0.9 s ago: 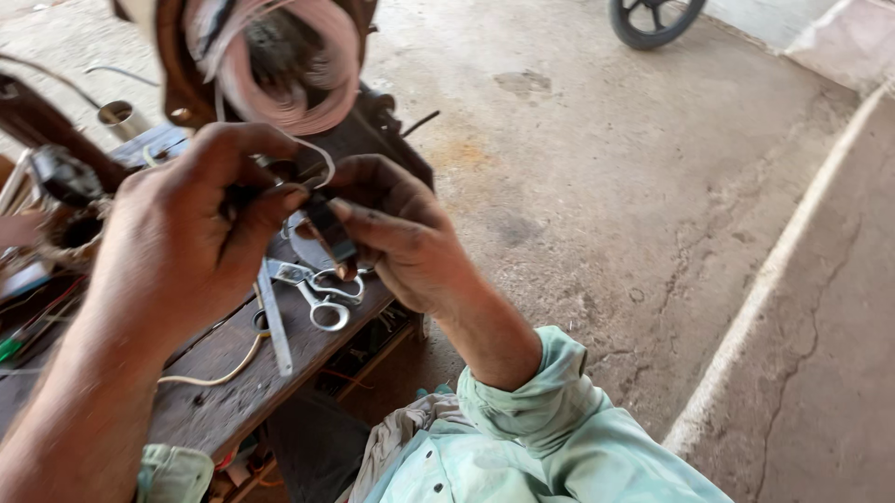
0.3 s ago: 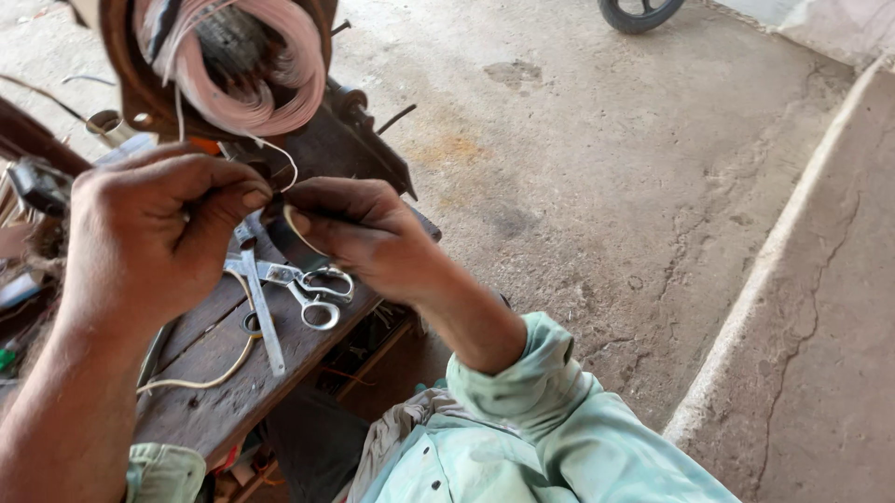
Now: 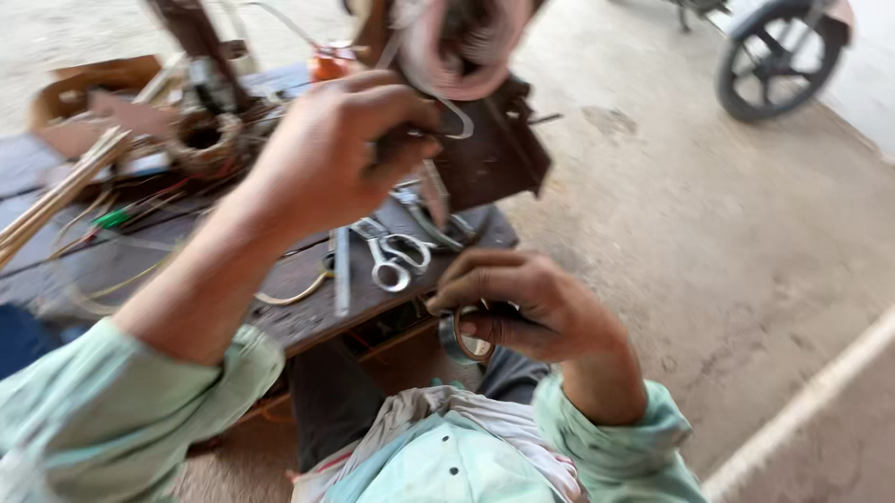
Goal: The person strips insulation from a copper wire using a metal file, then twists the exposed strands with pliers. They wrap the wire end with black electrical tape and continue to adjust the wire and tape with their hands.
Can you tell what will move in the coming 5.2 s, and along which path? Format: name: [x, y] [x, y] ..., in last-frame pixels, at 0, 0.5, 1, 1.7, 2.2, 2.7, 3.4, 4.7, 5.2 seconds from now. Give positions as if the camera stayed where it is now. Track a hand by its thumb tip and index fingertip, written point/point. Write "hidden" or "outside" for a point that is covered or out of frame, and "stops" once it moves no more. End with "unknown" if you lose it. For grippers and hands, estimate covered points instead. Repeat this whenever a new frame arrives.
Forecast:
black electrical tape roll: [466, 337] [438, 254] [437, 241] [419, 239] [403, 238] stops
large silver scissors: [376, 240] [376, 240] [376, 240] [376, 240] [376, 240] [376, 240] [376, 240] [376, 240] [350, 227]
flat metal file: [341, 258] [341, 258] [341, 258] [341, 258] [341, 258] [341, 258] [341, 258] [341, 258] [327, 218]
left hand: [427, 140]/[419, 131] [421, 129]/[439, 116] [315, 179]/[286, 120] [317, 287]/[312, 261] [328, 285]/[327, 270] [319, 287]/[317, 269] [304, 287]/[292, 269] [306, 290]/[299, 293] [307, 288]/[299, 290]
right hand: [458, 332]/[435, 311] [437, 253]/[430, 246] [436, 237]/[446, 232] [403, 250]/[408, 239] [342, 288]/[340, 273] [341, 279]/[334, 264] [360, 268]/[353, 249] [385, 272]/[376, 252] [359, 260]/[353, 234]

